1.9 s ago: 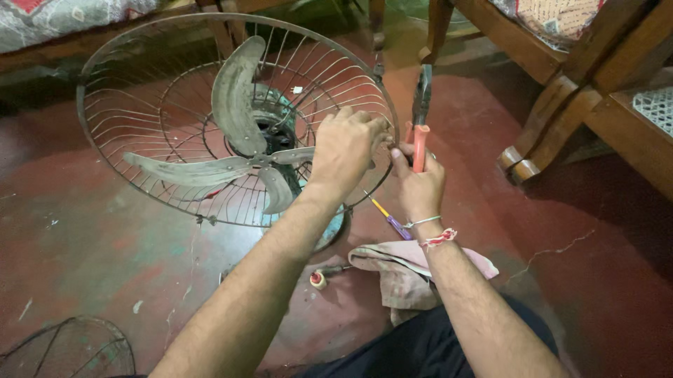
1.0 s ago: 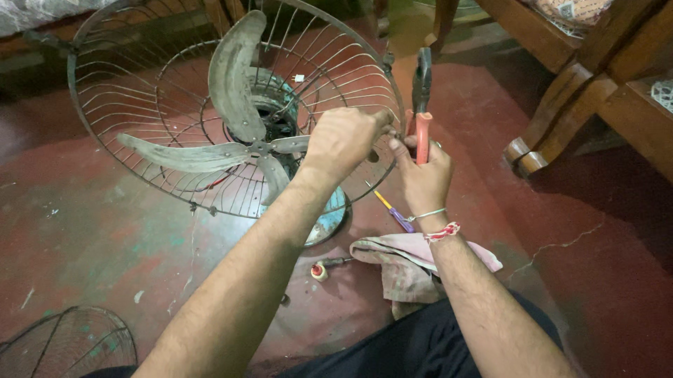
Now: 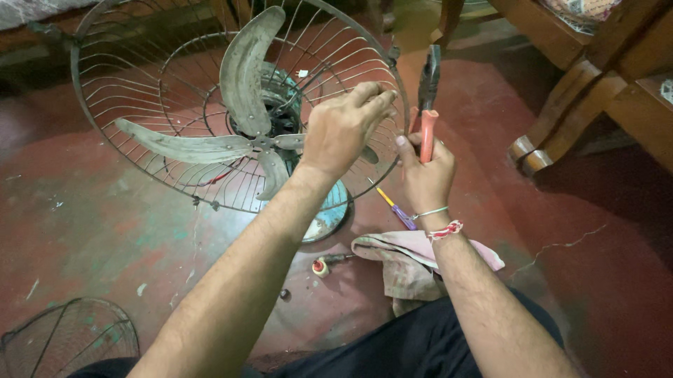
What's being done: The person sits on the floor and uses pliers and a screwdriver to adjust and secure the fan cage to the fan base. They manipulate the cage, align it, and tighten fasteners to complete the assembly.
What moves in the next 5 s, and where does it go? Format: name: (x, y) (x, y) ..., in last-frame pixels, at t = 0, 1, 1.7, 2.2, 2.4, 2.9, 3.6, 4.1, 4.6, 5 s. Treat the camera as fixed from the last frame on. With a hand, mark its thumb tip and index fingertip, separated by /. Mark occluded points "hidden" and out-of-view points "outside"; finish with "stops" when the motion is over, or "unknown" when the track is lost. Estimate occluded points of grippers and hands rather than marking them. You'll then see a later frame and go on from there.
orange-handled pliers: (427, 107) (437, 95) (418, 88) (425, 92) (418, 94) (425, 99) (427, 104) (429, 105) (442, 105) (347, 182)
left hand: (394, 115)/(390, 95) (376, 120)/(385, 99) (374, 147)/(386, 102) (373, 151)/(388, 105) (377, 130)/(383, 110) (386, 134)/(387, 122) (371, 143)/(387, 117) (390, 123)/(383, 107) (357, 139)/(357, 123) (223, 169)/(214, 163)
right hand: (400, 139)/(403, 145) (401, 133)/(411, 123) (401, 123)/(412, 117) (396, 131)/(409, 132) (391, 132)/(407, 132) (404, 132)/(403, 133) (401, 140)/(408, 136) (400, 140)/(407, 138) (408, 133)/(419, 134) (341, 197)/(343, 187)

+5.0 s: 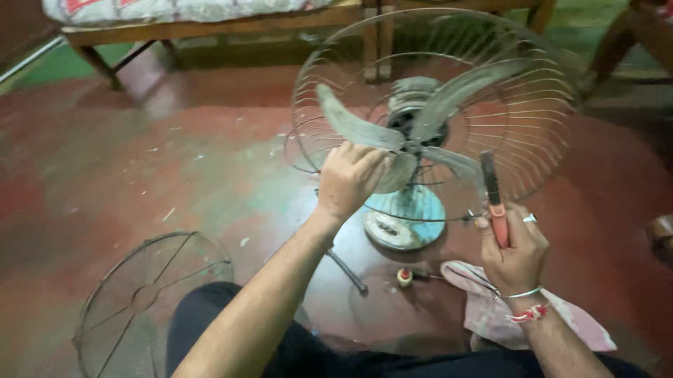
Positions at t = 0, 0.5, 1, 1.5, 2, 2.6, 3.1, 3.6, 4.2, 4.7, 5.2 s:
orange-handled pliers: (494, 203) (379, 224) (386, 234) (385, 217) (421, 227) (475, 253) (454, 256) (447, 257) (435, 253) stops
pink cloth rag: (507, 315) (507, 315) (507, 315) (507, 315) (507, 315) (507, 315) (507, 315) (507, 315) (494, 309) (511, 292) (536, 292)
left hand: (387, 162)/(384, 155) (312, 202)/(307, 191) (327, 199)/(326, 190) (325, 194)/(320, 190) (336, 209)/(334, 200) (370, 191)/(369, 187) (364, 242)/(361, 236) (344, 252)/(339, 248) (352, 253)/(347, 249) (346, 247)/(341, 242) (353, 255)/(349, 250)
right hand: (483, 215)/(489, 206) (409, 241)/(419, 236) (421, 256)/(430, 249) (422, 242)/(422, 228) (441, 245)/(446, 231) (488, 271)/(505, 259) (461, 259)/(467, 261) (470, 269)/(472, 267) (481, 275)/(483, 268) (503, 258)/(515, 248) (473, 301)/(478, 299)

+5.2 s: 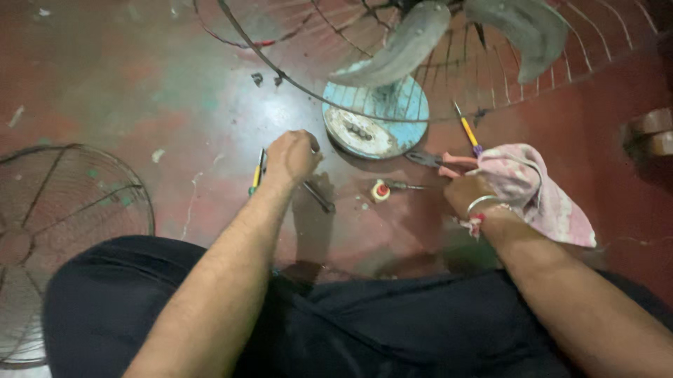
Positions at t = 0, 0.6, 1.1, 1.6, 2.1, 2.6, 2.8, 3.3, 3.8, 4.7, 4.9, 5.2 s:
table fan with wire cage and metal blades: (426, 31) (426, 31) (426, 31) (426, 31) outside outside outside outside outside outside outside outside
thin flat metal file: hidden hidden (444, 158) (429, 78) (484, 56) (480, 57) (475, 62) (382, 34) outside outside outside outside
left hand: (321, 158)/(315, 151) (363, 171)/(364, 162) (438, 182)/(429, 163) (403, 83)/(398, 76) (380, 77)/(371, 18) outside outside outside outside outside outside outside
right hand: (453, 201)/(458, 198) (444, 189)/(444, 186) (461, 158)/(459, 155) (442, 120)/(429, 119) (490, 90)/(486, 77) (495, 86)/(481, 95) (488, 94)/(479, 98) (397, 76)/(389, 67) (376, 23)/outside (364, 23)/outside (379, 11)/outside (377, 20)/outside

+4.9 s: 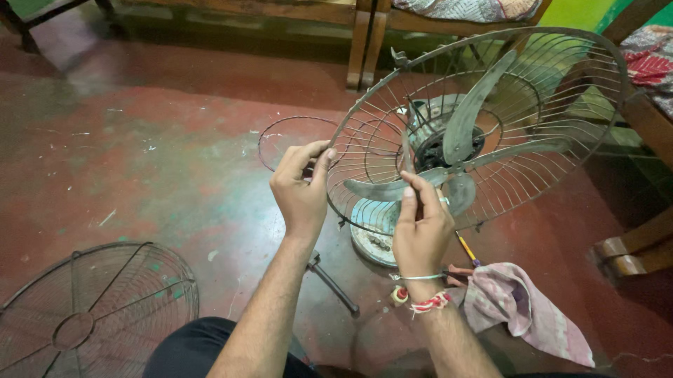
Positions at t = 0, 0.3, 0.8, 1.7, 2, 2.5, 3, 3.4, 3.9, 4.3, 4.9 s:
thin flat metal file: (407, 164) (401, 166) (383, 163) (403, 164) (400, 152) (397, 152) (417, 158) (420, 152) (418, 147) stops
right hand: (409, 189)/(405, 173) (406, 190)/(408, 165) (391, 185)/(397, 164) (402, 189)/(407, 167) (398, 175)/(400, 161) (396, 174)/(400, 161) (415, 182)/(418, 163) (424, 168)/(417, 157) (425, 165)/(419, 154) (422, 154)/(416, 143) (418, 162)/(412, 147)

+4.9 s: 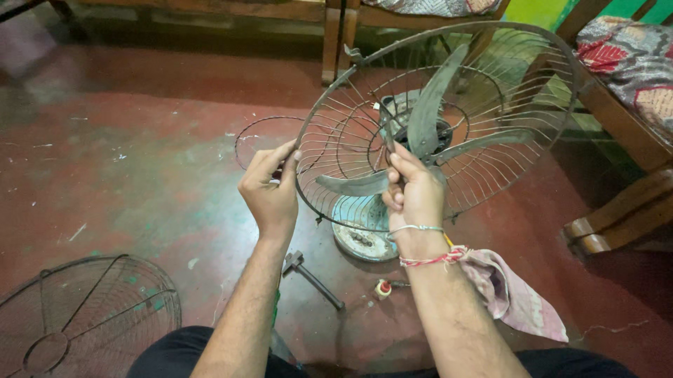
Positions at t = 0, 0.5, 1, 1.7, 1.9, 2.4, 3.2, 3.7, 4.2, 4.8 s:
thin flat metal file: (390, 139) (395, 131) (388, 130) (382, 129) (388, 134) (390, 158) (384, 160) (377, 153) (384, 147) (397, 151)
right hand: (391, 156)/(385, 142) (393, 155)/(398, 136) (382, 151)/(385, 139) (383, 150)/(384, 138) (383, 153)/(386, 139) (392, 177)/(394, 162) (385, 169)/(388, 154) (388, 175)/(385, 155) (397, 172)/(391, 152) (408, 175)/(399, 154)

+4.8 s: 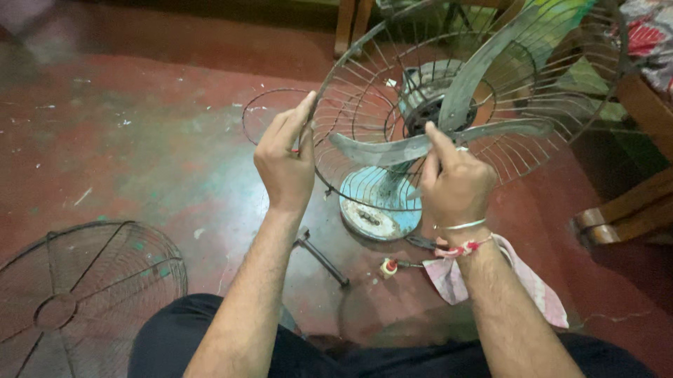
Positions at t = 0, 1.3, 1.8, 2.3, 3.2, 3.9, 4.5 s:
table fan with wire cage and metal blades: (446, 123) (443, 124) (444, 127) (453, 128) (437, 154) (450, 139) (462, 130)
thin flat metal file: (425, 122) (404, 133) (408, 134) (445, 176) (414, 273) (436, 295) (436, 295)
left hand: (308, 123)/(310, 92) (305, 127)/(308, 89) (305, 125)/(306, 89) (315, 132)/(317, 110) (373, 187)/(385, 172) (388, 199)/(400, 178) (388, 279)/(391, 268)
right hand: (430, 151)/(422, 127) (414, 156)/(403, 140) (414, 154)/(407, 139) (456, 195)/(459, 187) (431, 262)/(434, 264) (465, 205)/(477, 200) (420, 194)/(425, 196)

